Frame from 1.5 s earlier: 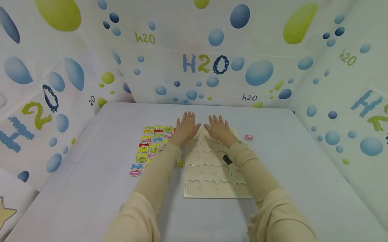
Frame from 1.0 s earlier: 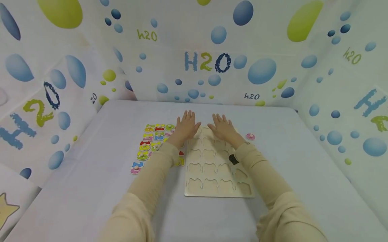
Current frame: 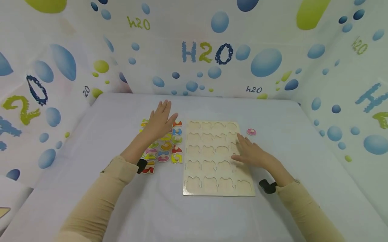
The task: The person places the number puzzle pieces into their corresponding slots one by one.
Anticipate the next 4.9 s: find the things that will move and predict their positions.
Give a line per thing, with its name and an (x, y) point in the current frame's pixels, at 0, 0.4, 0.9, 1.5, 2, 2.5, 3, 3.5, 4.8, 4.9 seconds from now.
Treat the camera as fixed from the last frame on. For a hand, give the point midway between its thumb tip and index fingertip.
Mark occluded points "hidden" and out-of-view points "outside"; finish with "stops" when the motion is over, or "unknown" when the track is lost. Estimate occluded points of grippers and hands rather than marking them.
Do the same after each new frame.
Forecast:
yellow and red number 15 piece: (149, 167) (149, 167) (149, 167) (149, 167) (149, 167) (201, 171) (211, 184) stops
blue and pink number 20 piece: (133, 167) (133, 167) (133, 167) (133, 167) (133, 167) (133, 167) (133, 167) (133, 167) (135, 166) (141, 163)
left hand: (169, 109) (158, 117) (144, 139) (139, 164) (145, 169) (194, 173) (207, 185) (208, 185) (133, 165) (140, 164)
right hand: (230, 145) (235, 160) (237, 166) stops

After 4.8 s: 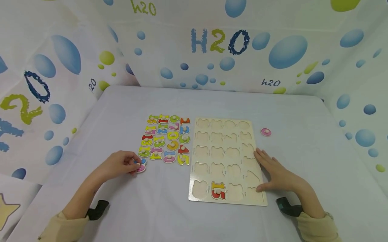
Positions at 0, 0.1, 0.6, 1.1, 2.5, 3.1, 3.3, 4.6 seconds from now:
blue and pink number 20 piece: (141, 165) (147, 163) (200, 184) (201, 189) stops
blue and pink number 10 piece: (169, 157) (169, 157) (169, 157) (169, 157) (170, 157) (200, 162) (227, 176) (238, 192)
left hand: (138, 166) (145, 165) (195, 185) (197, 190) (167, 157) (197, 164) (222, 177) (235, 193)

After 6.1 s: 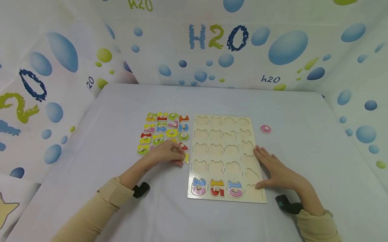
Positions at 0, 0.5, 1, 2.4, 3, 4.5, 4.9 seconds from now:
yellow number 5 piece: (184, 157) (242, 177) (254, 192) stops
pink and yellow number 14 piece: (155, 152) (155, 152) (155, 152) (155, 152) (157, 153) (218, 168) (216, 168)
left hand: (180, 157) (235, 176) (248, 191) (155, 148) (153, 151) (214, 168) (190, 151)

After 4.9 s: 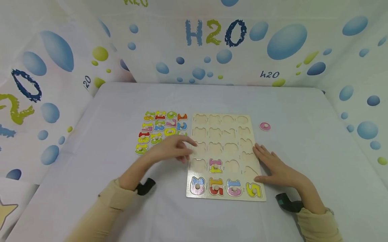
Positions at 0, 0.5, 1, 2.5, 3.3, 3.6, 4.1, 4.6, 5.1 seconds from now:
yellow and green number 19 piece: (141, 149) (143, 149) (179, 156) (198, 165) stops
red and yellow number 18 piece: (144, 137) (144, 137) (144, 137) hidden (146, 134) (189, 140) (203, 147) (201, 148) (199, 148)
left hand: (189, 150) (139, 149) (174, 156) (149, 133) (143, 133) (183, 139) (198, 147) (197, 146) (154, 133)

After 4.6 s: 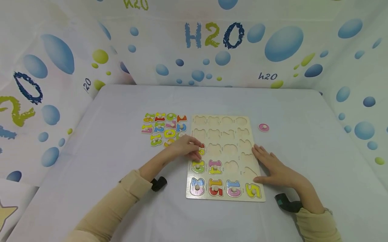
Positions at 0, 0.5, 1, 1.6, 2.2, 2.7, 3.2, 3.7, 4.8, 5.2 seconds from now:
yellow and green number 13 piece: (156, 140) (156, 140) (157, 141) (183, 136) (217, 149) stops
orange number 9 piece: (169, 143) (169, 143) (169, 143) (169, 143) (169, 143) (169, 143) (169, 143) (169, 143) (222, 155) (233, 166)
left hand: (196, 147) (154, 135) (154, 138) (179, 134) (213, 148) (213, 149) (212, 148) (166, 139) (217, 155) (229, 166)

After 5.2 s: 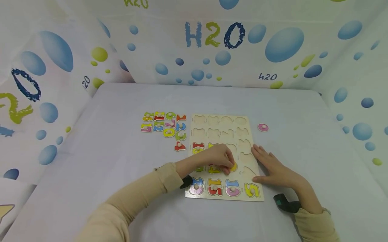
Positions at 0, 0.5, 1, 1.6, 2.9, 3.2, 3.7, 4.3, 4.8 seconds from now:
red number 4 piece: (180, 146) (180, 146) (180, 146) (182, 146) (250, 175) stops
green number 3 piece: (180, 136) (180, 136) (180, 136) (180, 136) (180, 136) (180, 136) (180, 136) (184, 134) (246, 157)
left hand: (228, 166) (227, 164) (176, 143) (177, 146) (246, 175) (246, 173) (184, 133) (183, 133) (240, 156)

